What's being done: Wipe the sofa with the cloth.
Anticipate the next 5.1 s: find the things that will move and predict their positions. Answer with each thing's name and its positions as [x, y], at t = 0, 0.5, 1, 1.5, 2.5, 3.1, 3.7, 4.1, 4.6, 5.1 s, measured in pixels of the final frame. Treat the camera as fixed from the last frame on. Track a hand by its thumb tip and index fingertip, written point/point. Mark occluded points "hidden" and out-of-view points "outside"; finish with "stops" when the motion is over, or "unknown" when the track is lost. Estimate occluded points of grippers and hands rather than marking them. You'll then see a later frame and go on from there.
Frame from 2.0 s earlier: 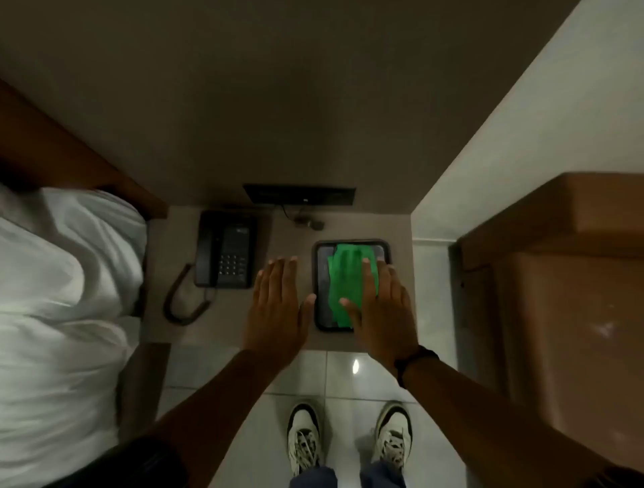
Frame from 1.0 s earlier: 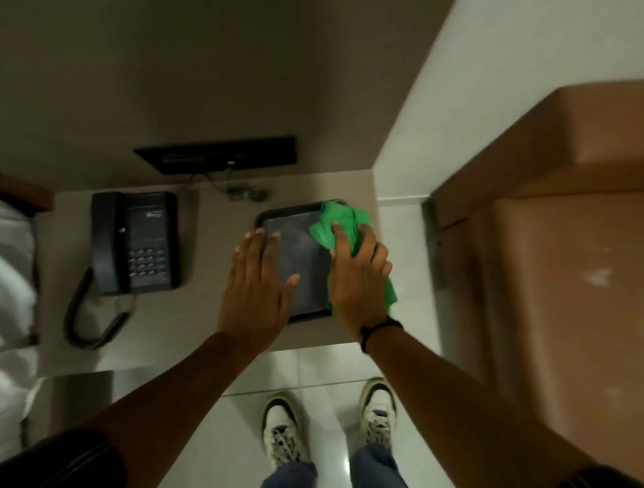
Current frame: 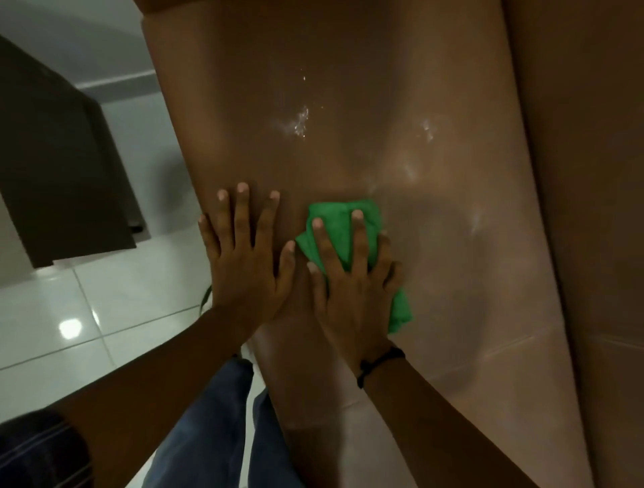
green cloth: [352, 257] [347, 244] [357, 272] [354, 254] [326, 111] [302, 99] [332, 89] [402, 177] [406, 188] [431, 242]
left hand: [288, 237]/[266, 191] [282, 230]/[267, 185] [282, 230]/[266, 184] [274, 209]/[253, 161] [270, 177]/[239, 127] [269, 177]/[230, 129] [268, 177]/[229, 127] [305, 187]/[277, 135] [346, 185]/[334, 131] [361, 177]/[350, 122]
right hand: [312, 263]/[324, 223] [315, 275]/[322, 232] [324, 289]/[328, 247] [327, 261]/[338, 220] [283, 120]/[302, 76] [277, 104]/[283, 54] [290, 104]/[300, 55] [366, 172]/[386, 135] [370, 189]/[393, 152] [410, 241]/[435, 201]

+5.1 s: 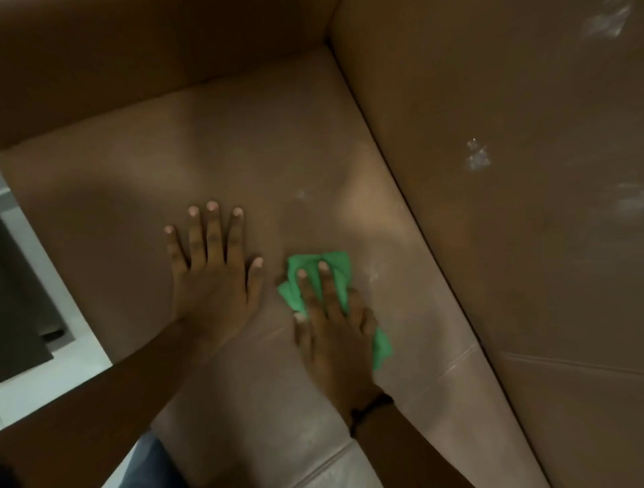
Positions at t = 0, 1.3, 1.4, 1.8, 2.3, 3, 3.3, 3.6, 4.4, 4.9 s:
green cloth: [330, 304] [339, 193] [316, 162] [397, 255] [395, 243] [481, 207] [481, 188] [454, 147] [569, 224] [600, 145]
left hand: [253, 255]/[229, 209] [264, 245]/[242, 200] [266, 243]/[243, 197] [284, 228]/[259, 183] [288, 229]/[263, 184] [375, 222]/[359, 180] [383, 224]/[370, 181] stops
right hand: [310, 307]/[324, 265] [310, 195]/[323, 160] [290, 172]/[296, 136] [364, 242]/[384, 208] [367, 248]/[378, 210] [472, 210]/[452, 178] [464, 209]/[434, 171] [436, 194]/[411, 155] [583, 275]/[527, 242] unknown

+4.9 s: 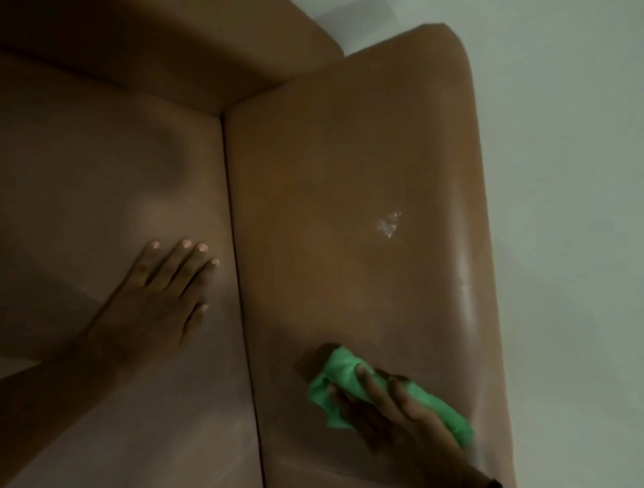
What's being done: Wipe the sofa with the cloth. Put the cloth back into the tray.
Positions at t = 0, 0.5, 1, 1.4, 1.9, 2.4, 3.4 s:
green cloth: [371, 295] [397, 244] [352, 167] [284, 167] [271, 161] [283, 244] hidden

